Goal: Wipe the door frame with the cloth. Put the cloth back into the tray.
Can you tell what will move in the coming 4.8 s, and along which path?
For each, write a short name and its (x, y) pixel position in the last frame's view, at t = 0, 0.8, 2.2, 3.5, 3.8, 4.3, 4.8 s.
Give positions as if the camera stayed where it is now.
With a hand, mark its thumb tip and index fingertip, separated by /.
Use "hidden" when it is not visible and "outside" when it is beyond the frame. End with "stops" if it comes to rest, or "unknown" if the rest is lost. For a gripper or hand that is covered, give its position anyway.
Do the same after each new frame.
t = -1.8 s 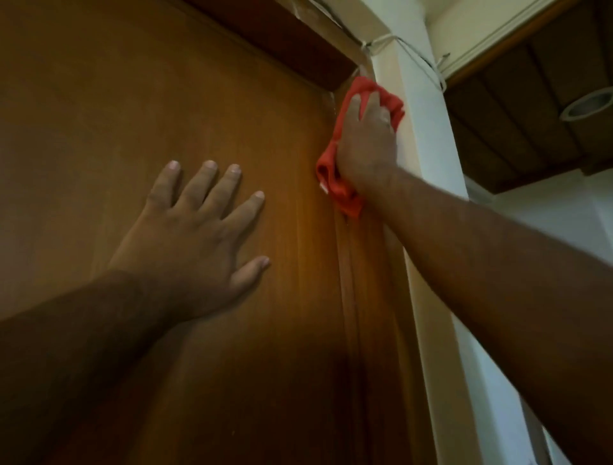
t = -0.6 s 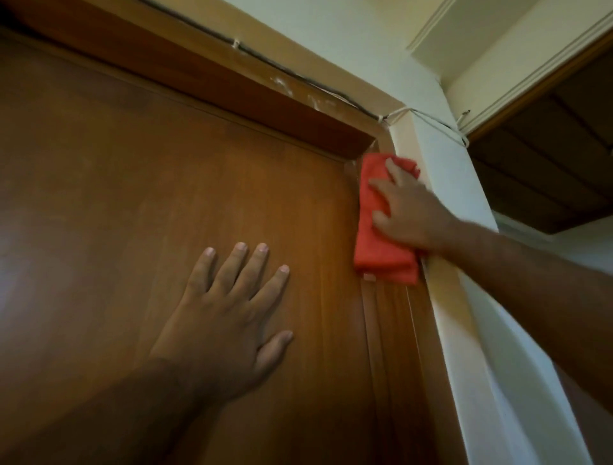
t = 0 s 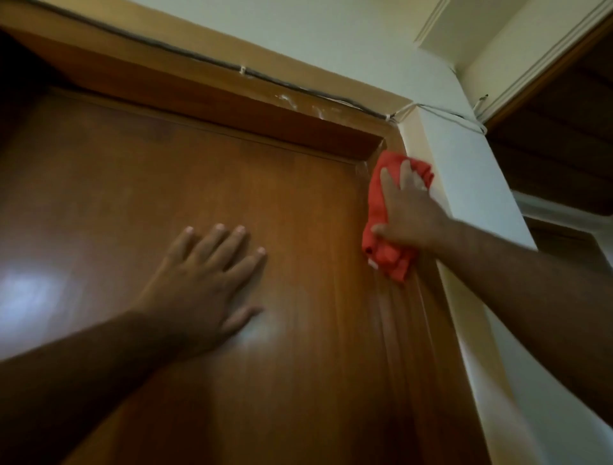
red cloth: (394, 214) (315, 136) (394, 200) (428, 377) outside outside hidden
left hand: (248, 295)/(242, 246) (148, 248)/(146, 188) (253, 328)/(226, 265) outside outside outside unknown
right hand: (371, 221)/(385, 162) (319, 155)/(311, 125) (382, 226)/(406, 175) (423, 392)/(419, 338) outside outside unknown

